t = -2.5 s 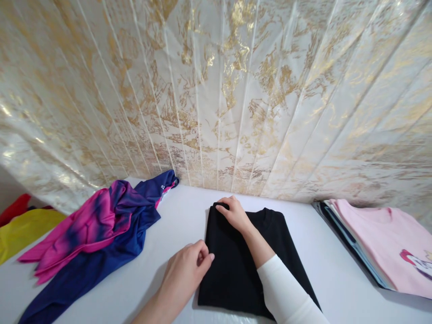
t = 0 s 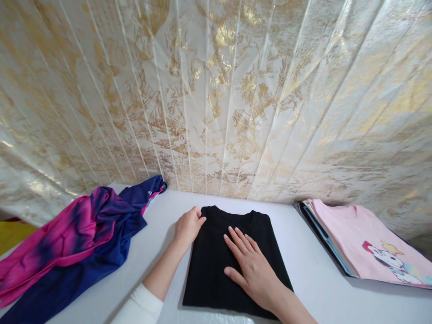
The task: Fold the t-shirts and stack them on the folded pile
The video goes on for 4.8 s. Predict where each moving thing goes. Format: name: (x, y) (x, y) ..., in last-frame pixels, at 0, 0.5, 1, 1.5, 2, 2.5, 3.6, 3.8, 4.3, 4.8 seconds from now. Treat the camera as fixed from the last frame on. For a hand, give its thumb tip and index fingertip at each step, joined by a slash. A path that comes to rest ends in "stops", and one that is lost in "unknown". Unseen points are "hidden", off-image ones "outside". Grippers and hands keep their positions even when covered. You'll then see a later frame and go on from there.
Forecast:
left hand: (203, 218)/(201, 218) (219, 237)/(227, 236) (234, 272)/(237, 273) (233, 281)/(237, 250) (242, 269)/(242, 241) (239, 270)/(242, 244) (207, 207)/(205, 202) (205, 214)/(204, 206) (198, 241)/(195, 226) (194, 277)/(196, 251)
right hand: (227, 269)/(224, 237) (250, 245)/(241, 233) (251, 240)/(244, 238) (260, 236)/(252, 231) (266, 222)/(265, 217) (268, 225)/(269, 221) (264, 219)/(263, 212) (264, 219)/(264, 212) (272, 248)/(272, 234) (285, 286)/(274, 255)

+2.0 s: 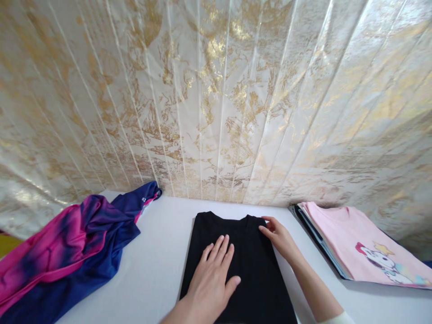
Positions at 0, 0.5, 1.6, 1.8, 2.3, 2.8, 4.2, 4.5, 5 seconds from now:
left hand: (237, 279)/(237, 248) (235, 280)/(237, 251) (203, 214)/(201, 209) (200, 221)/(199, 213) (193, 250)/(190, 234) (188, 289)/(190, 261) outside/(282, 295) outside/(281, 305) outside/(275, 295)
right hand: (262, 228)/(261, 223) (264, 231)/(264, 226) (260, 225)/(258, 218) (259, 225)/(259, 218) (267, 255)/(268, 240) (280, 295)/(270, 262) (252, 241)/(245, 225) (249, 245)/(245, 227) (266, 227)/(263, 223)

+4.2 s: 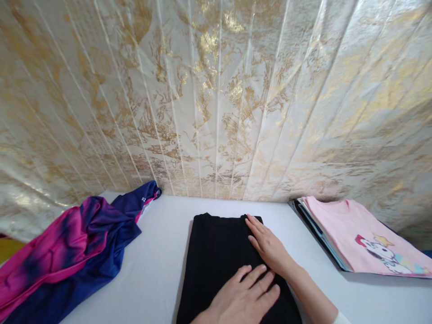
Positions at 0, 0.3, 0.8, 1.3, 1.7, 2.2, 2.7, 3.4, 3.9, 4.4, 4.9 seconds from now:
left hand: (277, 322)/(281, 287) outside/(280, 296) (276, 322)/(274, 288) (293, 317)/(288, 279) (280, 312)/(278, 275) outside/(232, 282) (219, 307)/(231, 282) outside/(229, 281) (184, 277)/(195, 248) (179, 298)/(190, 265) (234, 297)/(235, 266)
right hand: (252, 235)/(244, 220) (249, 240)/(245, 222) (266, 222)/(263, 218) (262, 218)/(264, 220) (258, 222)/(255, 215) (234, 236)/(234, 220) (196, 219)/(200, 220) (195, 219)/(197, 219) (206, 228)/(201, 214) (204, 291)/(203, 256) (241, 273)/(239, 246)

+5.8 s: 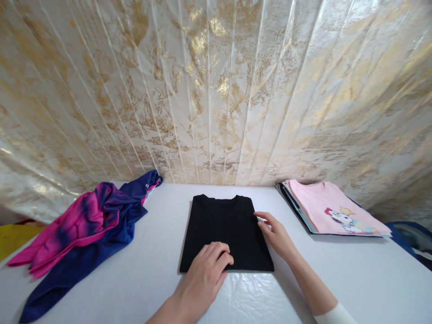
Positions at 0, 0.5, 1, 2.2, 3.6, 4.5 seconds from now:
left hand: (220, 268)/(232, 264) (206, 242)/(204, 254) (259, 291)/(259, 250) (263, 270)/(271, 252) (210, 221)/(209, 206) (211, 244)/(213, 223)
right hand: (260, 222)/(254, 215) (264, 220)/(259, 214) (261, 236)/(270, 246) (250, 202)/(253, 207) (230, 211)/(232, 200) (218, 242)/(221, 222)

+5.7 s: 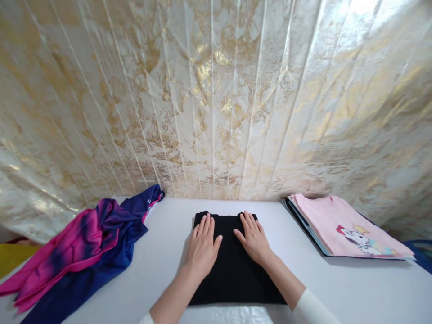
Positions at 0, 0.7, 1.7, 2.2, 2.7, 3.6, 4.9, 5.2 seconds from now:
left hand: (219, 235)/(215, 218) (230, 221)/(231, 223) (225, 282)/(225, 254) (233, 313)/(232, 270) (221, 307)/(233, 292) (236, 304)/(234, 268) (201, 229)/(199, 215) (210, 234)/(204, 218)
right hand: (236, 230)/(242, 216) (228, 261)/(233, 236) (231, 268)/(234, 242) (241, 269)/(244, 244) (248, 298)/(239, 288) (242, 286)/(236, 258) (245, 279)/(240, 252) (238, 234)/(245, 218)

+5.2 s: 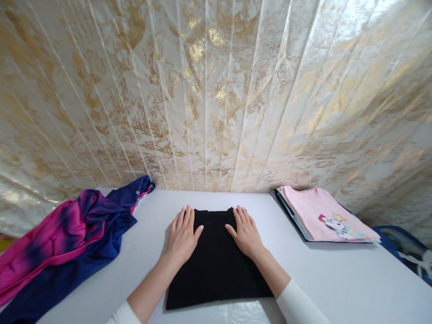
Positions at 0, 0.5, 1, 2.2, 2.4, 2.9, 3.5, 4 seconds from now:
black t-shirt: (216, 254) (216, 254) (216, 272) (325, 211) stops
left hand: (200, 225)/(194, 209) (189, 239)/(184, 221) (184, 253)/(181, 229) (318, 223)/(312, 212) (319, 223)/(314, 211) (321, 238)/(317, 222) (270, 294)/(283, 282) (77, 227)/(49, 217)
right hand: (228, 224)/(235, 209) (245, 231)/(247, 218) (246, 242)/(251, 244) (357, 207)/(351, 209) (364, 206)/(357, 204) (322, 205)/(324, 200) (296, 203)/(297, 196) (253, 221)/(250, 210)

